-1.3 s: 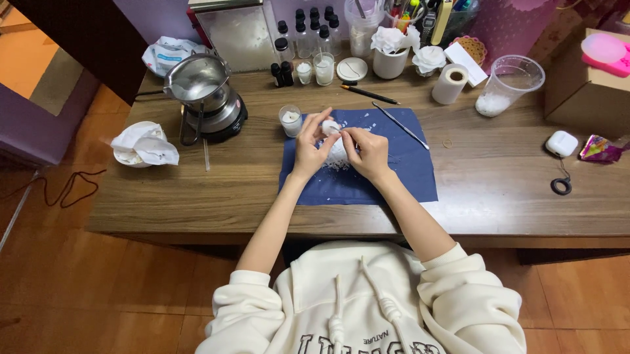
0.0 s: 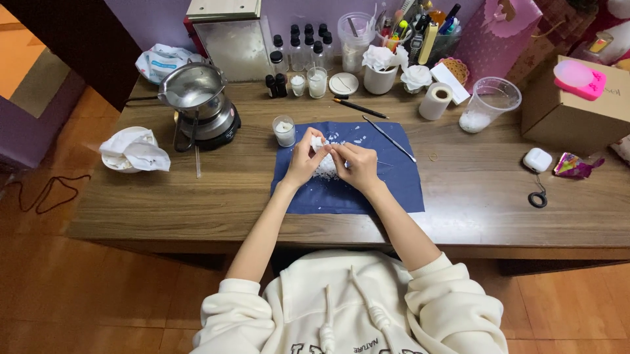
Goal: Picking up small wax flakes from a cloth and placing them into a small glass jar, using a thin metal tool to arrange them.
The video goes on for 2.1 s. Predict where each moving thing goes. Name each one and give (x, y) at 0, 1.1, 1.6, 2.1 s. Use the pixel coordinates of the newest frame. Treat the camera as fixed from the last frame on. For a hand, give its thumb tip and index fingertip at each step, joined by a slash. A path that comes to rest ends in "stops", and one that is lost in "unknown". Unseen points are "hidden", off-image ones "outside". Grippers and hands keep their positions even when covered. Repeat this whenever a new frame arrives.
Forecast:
thin candle wick: (384, 163) (384, 164) (383, 164) (337, 144)
left hand: (331, 146)/(322, 142) (331, 147)/(320, 148) (331, 145)/(322, 153) (313, 133)/(317, 130)
right hand: (334, 149)/(330, 151) (332, 152)/(330, 156) (332, 151)/(329, 153) (336, 144)/(330, 136)

